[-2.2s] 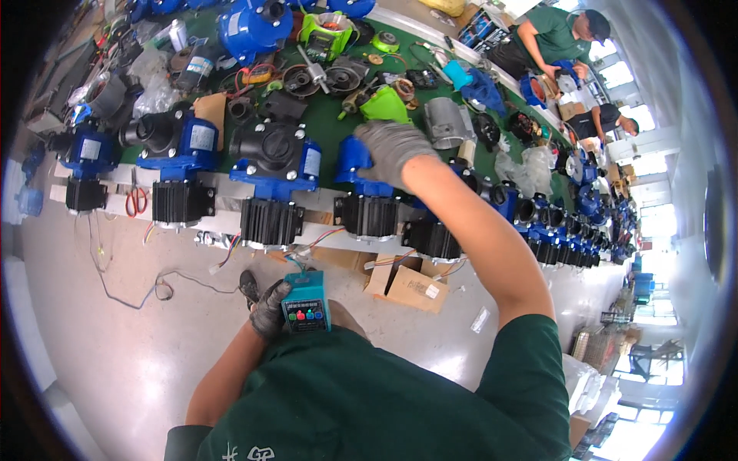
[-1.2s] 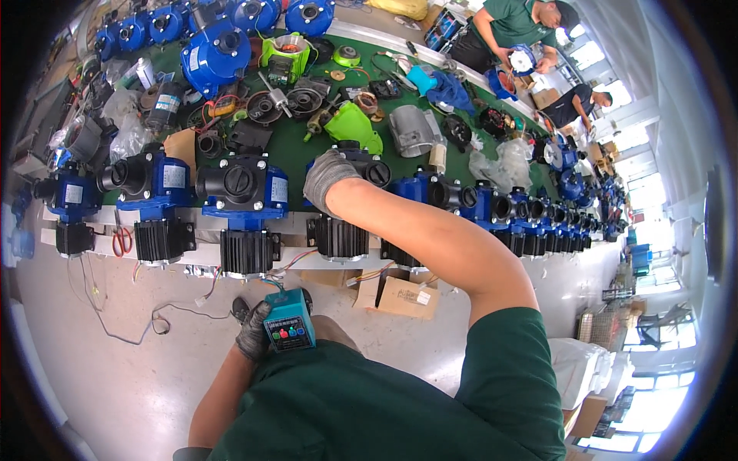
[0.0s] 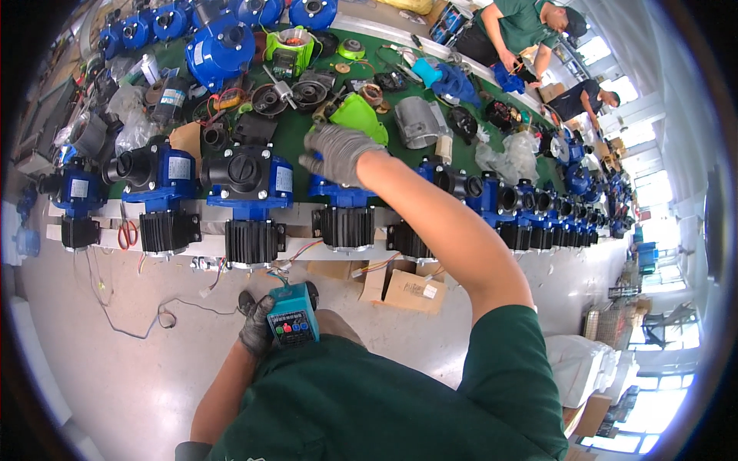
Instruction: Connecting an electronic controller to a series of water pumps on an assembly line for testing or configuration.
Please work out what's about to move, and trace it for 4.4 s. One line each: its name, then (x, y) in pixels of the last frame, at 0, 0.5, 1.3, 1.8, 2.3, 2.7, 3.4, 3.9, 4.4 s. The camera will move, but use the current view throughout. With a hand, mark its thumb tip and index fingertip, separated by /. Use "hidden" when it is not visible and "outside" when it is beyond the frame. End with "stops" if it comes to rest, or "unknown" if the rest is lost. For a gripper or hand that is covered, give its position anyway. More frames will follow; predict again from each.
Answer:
left hand: (271, 298)/(299, 291) (266, 290)/(295, 284) (278, 299)/(302, 289) (297, 328)/(304, 294) (306, 326)/(306, 294) (302, 326)/(305, 293) (300, 328)/(302, 293) (294, 317)/(302, 293) (290, 305)/(304, 294)
right hand: (308, 164)/(316, 151) (339, 181)/(351, 154) (338, 179)/(354, 148) (337, 177)/(351, 137) stops

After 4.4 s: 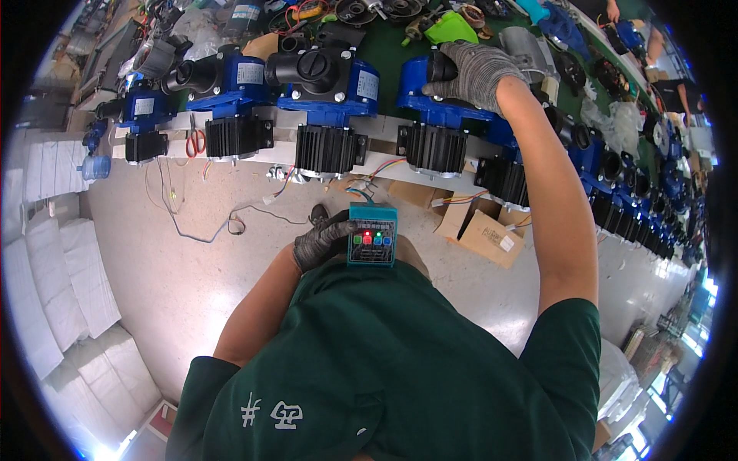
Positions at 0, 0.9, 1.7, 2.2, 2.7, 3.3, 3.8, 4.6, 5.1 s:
blue and black water pump: (444, 111) (444, 111) (444, 110) (443, 101) (446, 93) stops
right hand: (429, 91)/(451, 54) (431, 91)/(450, 57) (430, 91)/(452, 55) (430, 78)/(449, 41) (429, 61)/(452, 38) (427, 63)/(448, 35) stops

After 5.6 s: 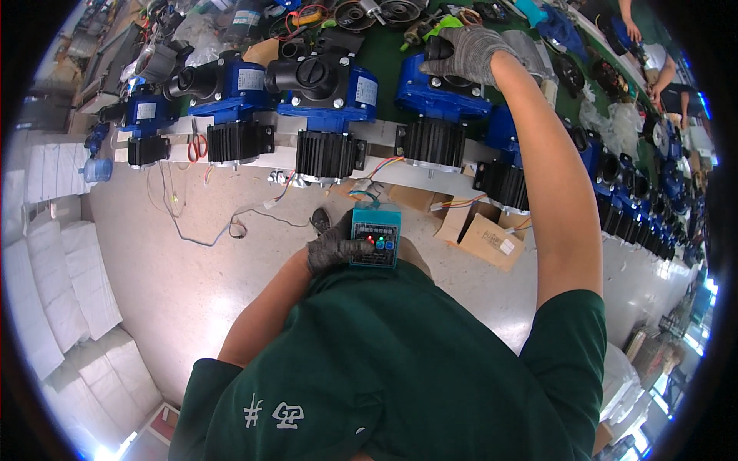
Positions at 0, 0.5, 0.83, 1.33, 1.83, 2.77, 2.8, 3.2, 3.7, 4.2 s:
teal electronic pump controller: (376, 236) (375, 237) (371, 237) (369, 237) (369, 236) (363, 240) (362, 240) (368, 245) (359, 256) (370, 252)
left hand: (376, 246)/(377, 209) (375, 248)/(379, 213) (373, 247)/(375, 211) (371, 249)/(373, 214) (370, 249)/(372, 208) (357, 229)/(375, 215) (352, 226)/(375, 215) (345, 207)/(375, 218) (333, 208)/(365, 219) (362, 200)/(380, 203)
right hand: (425, 71)/(446, 40) (429, 83)/(429, 42) (429, 91)/(417, 69) (423, 83)/(415, 79) (414, 81)/(409, 76) (382, 103)/(378, 86) (377, 117)/(369, 94) (377, 194)/(366, 198) (370, 185)/(360, 186) (375, 195)/(365, 190)

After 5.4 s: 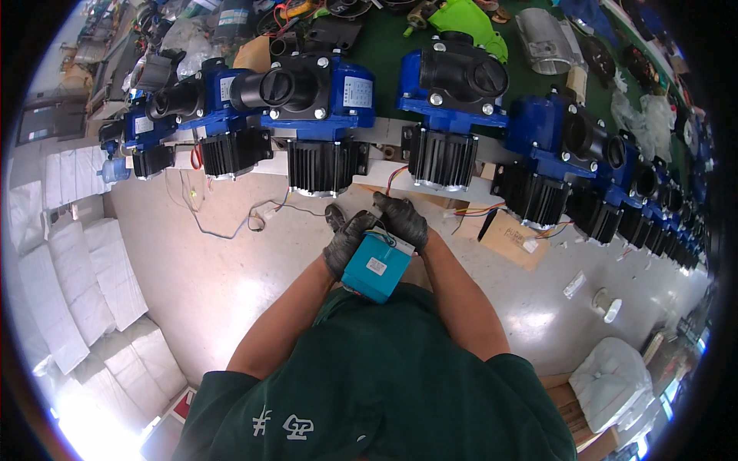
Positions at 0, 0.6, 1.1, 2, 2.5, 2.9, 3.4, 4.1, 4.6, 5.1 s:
teal electronic pump controller: (377, 267) (381, 263) (380, 261) (378, 262) (375, 261) (378, 263) (366, 269) (366, 273) (401, 282) (425, 281)
left hand: (372, 217)/(383, 216) (371, 221)/(368, 202) (375, 222)/(373, 207) (376, 226)/(375, 209) (368, 214)/(366, 204) (375, 225)/(373, 208) (362, 240)/(363, 221) (360, 229)/(369, 218) (405, 234)/(413, 223) (430, 240)/(437, 225)
right hand: (373, 213)/(372, 206) (376, 195)/(365, 207) (374, 222)/(368, 196) (369, 211)/(365, 199) (363, 214)/(362, 198) (371, 215)/(369, 198) (379, 188)/(384, 206) (444, 221)/(446, 214) (453, 219)/(447, 215) (465, 229)/(453, 225)

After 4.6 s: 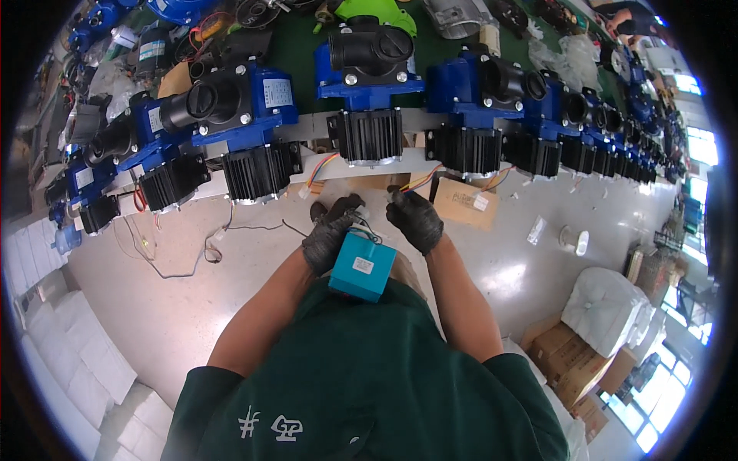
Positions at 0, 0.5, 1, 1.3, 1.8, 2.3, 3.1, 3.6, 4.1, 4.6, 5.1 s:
teal electronic pump controller: (362, 266) (385, 259) (396, 260) stops
left hand: (352, 219)/(357, 207) (379, 219)/(381, 203) (387, 212)/(390, 203) (390, 211)/(388, 200) (394, 210)/(388, 199) (392, 228)/(392, 208) (392, 228)/(390, 207) (394, 226)/(392, 206) (402, 225)/(400, 202) (399, 224)/(395, 206) (395, 225)/(396, 208)
right hand: (395, 193)/(388, 193) (408, 198)/(396, 198) (408, 200)/(388, 196) (405, 200)/(386, 196) (407, 192)/(389, 195) (397, 210)/(388, 203) (389, 210)/(380, 210) (399, 216)/(386, 209) (408, 192)/(388, 205) (401, 221)/(391, 196) (392, 225)/(383, 201)

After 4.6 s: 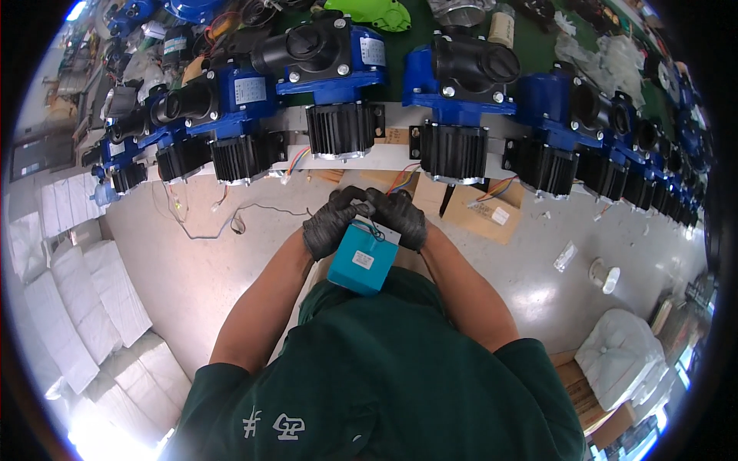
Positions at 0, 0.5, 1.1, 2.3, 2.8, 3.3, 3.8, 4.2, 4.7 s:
teal electronic pump controller: (363, 258) (365, 255) (365, 245) (372, 232) (369, 233) (369, 235) (363, 234) stops
left hand: (368, 223)/(372, 203) (367, 223)/(371, 205) (365, 204)/(370, 194) (344, 218)/(352, 176) (362, 248)/(349, 191) (359, 247)/(351, 192) (355, 247)/(346, 193) (353, 238)/(346, 192) (353, 239)/(345, 192)
right hand: (373, 220)/(364, 192) (366, 222)/(360, 197) (372, 179)/(349, 193) (382, 222)/(383, 189) (376, 219)/(378, 192) (379, 219)/(377, 195) (408, 152)/(404, 132) (421, 65)/(413, 60) (423, 68)/(414, 63)

